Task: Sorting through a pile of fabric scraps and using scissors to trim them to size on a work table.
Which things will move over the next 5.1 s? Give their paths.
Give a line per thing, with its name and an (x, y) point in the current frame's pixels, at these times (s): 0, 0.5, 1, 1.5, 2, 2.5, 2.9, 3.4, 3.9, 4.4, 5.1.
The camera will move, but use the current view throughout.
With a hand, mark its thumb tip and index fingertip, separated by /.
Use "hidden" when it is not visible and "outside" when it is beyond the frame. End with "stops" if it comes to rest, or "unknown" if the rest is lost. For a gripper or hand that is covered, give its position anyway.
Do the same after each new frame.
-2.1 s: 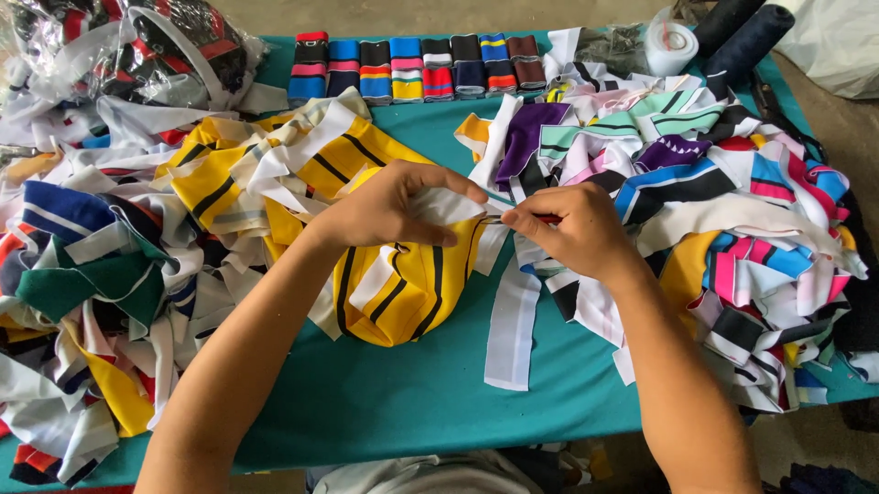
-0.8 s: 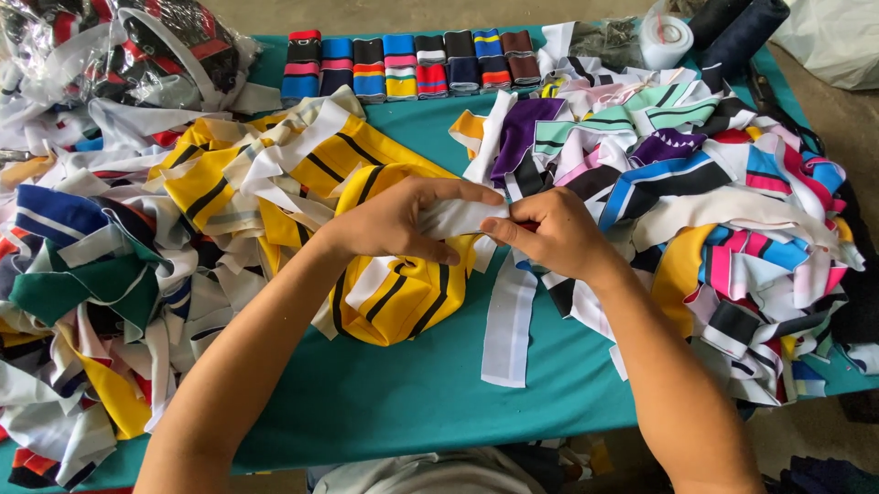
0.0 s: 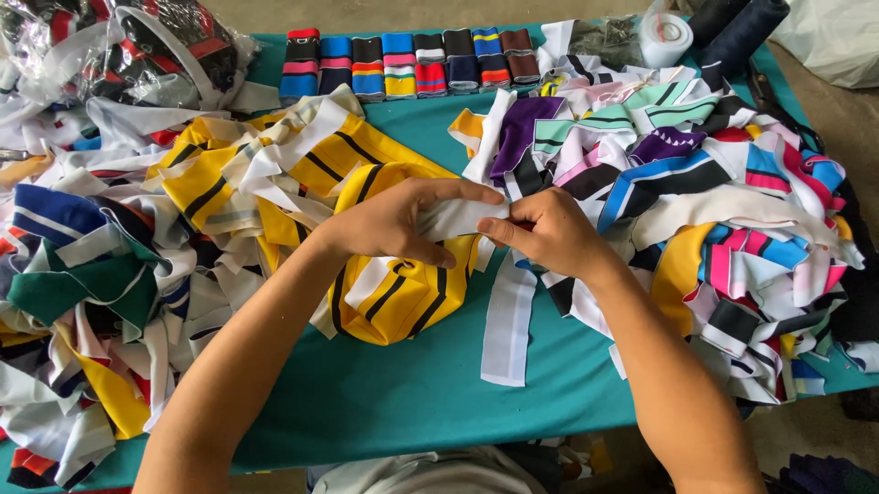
red-handled thread snips: (519, 222) (519, 222) (519, 223) (521, 223) (517, 225) (515, 227) (517, 225) (506, 238) (515, 220) (519, 212) (528, 211)
left hand: (454, 269)/(501, 201) (453, 268)/(501, 201) (453, 270)/(502, 199) (451, 272)/(500, 202) (452, 269)/(498, 200) (454, 272)/(501, 202) (452, 269)/(501, 196) (454, 265)/(497, 183) (448, 243)/(479, 196) (455, 200)/(479, 203) (456, 243)/(488, 194)
right hand: (480, 222)/(505, 254) (477, 224)/(506, 255) (481, 223)/(507, 256) (483, 222)/(508, 256) (478, 226)/(504, 257) (472, 227)/(496, 255) (479, 223)/(499, 255) (467, 257)/(491, 248) (475, 232)/(468, 221) (485, 223)/(476, 216) (501, 206)/(510, 220)

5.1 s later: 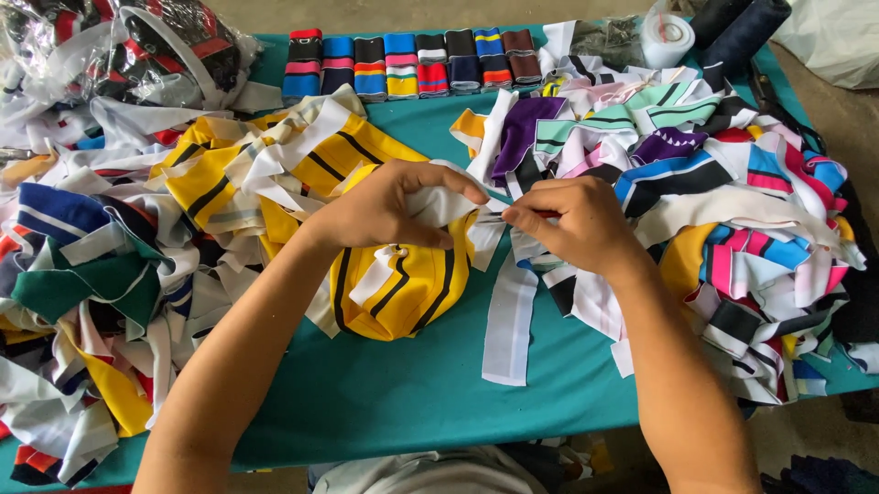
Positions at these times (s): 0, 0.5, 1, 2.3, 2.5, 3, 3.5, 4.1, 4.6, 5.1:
red-handled thread snips: (529, 211) (525, 224) (526, 224) (514, 232) (513, 232) (510, 235) (507, 237) (504, 239) (538, 214) (490, 233)
left hand: (457, 242)/(489, 194) (460, 264)/(506, 202) (453, 269)/(503, 206) (447, 277)/(503, 207) (448, 277)/(504, 204) (456, 282)/(512, 203) (460, 287)/(516, 203) (460, 286)/(516, 205) (446, 273)/(495, 174) (442, 164)/(456, 140)
right hand: (502, 206)/(511, 220) (483, 223)/(498, 245) (484, 223)/(512, 249) (473, 238)/(491, 252) (474, 239)/(490, 251) (471, 239)/(486, 253) (468, 243)/(480, 251) (464, 244)/(474, 250) (507, 230)/(507, 223) (453, 259)/(443, 251)

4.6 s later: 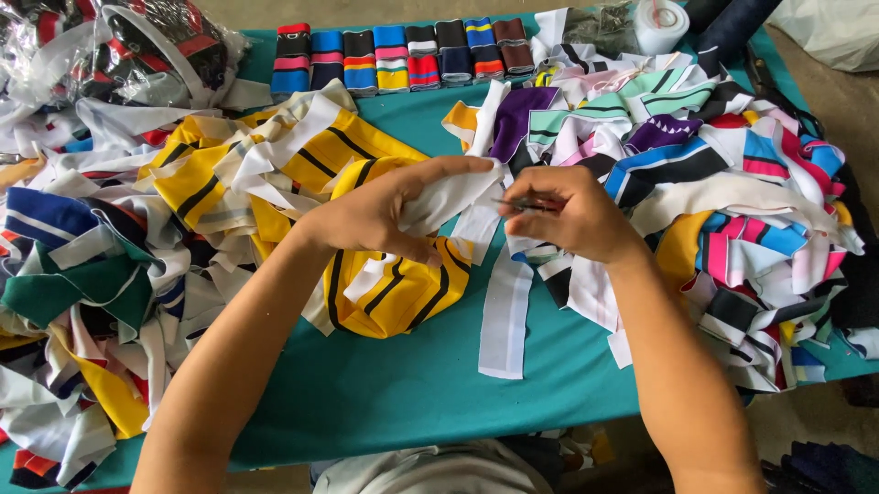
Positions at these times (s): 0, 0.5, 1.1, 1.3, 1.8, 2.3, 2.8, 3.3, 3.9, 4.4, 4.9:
red-handled thread snips: (530, 206) (482, 227) (501, 205) (524, 193) (488, 235) (506, 178) (534, 178) (535, 179) (508, 192) (503, 191) (496, 193)
yellow black-striped fabric with white edging: (397, 266) (398, 262) (419, 239) (425, 240) (428, 245) (407, 238) (409, 239) (410, 240) (408, 246) (408, 239) (403, 238)
left hand: (438, 268)/(485, 167) (431, 158)/(446, 133) (393, 122)/(406, 183) (429, 149)/(433, 184) (433, 174)/(473, 198) (441, 206)/(441, 146) (440, 184)/(450, 124) (449, 178)/(461, 151) (455, 196)/(473, 151) (423, 153)/(453, 123) (439, 172)/(451, 123)
right hand: (499, 223)/(500, 216) (445, 254)/(435, 246) (477, 237)/(467, 223) (496, 229)/(480, 198) (478, 262)/(453, 209) (487, 185)/(494, 220) (499, 175)/(508, 214) (498, 174)/(522, 212) (473, 202)/(486, 180) (470, 190)/(488, 216) (500, 172)/(520, 234)

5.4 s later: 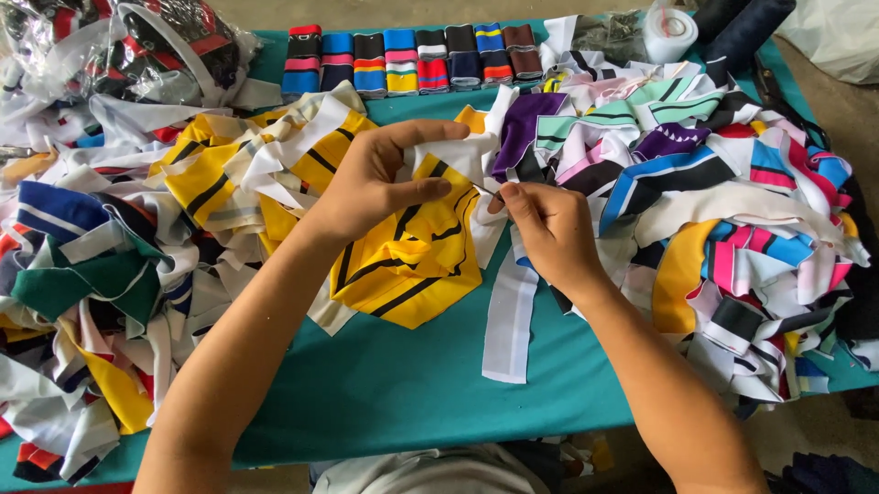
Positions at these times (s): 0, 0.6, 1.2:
right hand: (503, 180)/(511, 238) (500, 184)/(493, 230) (499, 186)/(491, 226)

